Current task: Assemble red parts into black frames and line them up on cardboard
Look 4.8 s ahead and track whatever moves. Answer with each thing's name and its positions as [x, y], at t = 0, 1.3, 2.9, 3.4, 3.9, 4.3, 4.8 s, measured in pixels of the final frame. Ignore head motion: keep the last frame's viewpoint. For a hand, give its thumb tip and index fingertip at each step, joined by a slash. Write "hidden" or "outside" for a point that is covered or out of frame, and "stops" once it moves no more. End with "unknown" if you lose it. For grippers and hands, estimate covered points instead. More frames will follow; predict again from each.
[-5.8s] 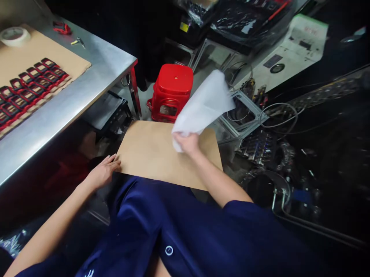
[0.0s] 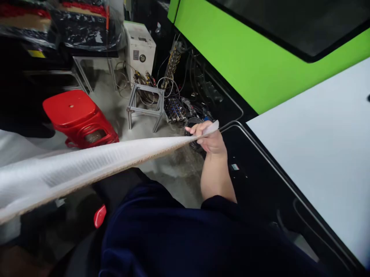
brown cardboard sheet: [104, 176] hidden hidden hidden outside outside outside
white foam sheet: [92, 163] [160, 190] hidden hidden outside outside hidden
right hand: [196, 142]/[201, 132] [215, 150]/[222, 156] unknown

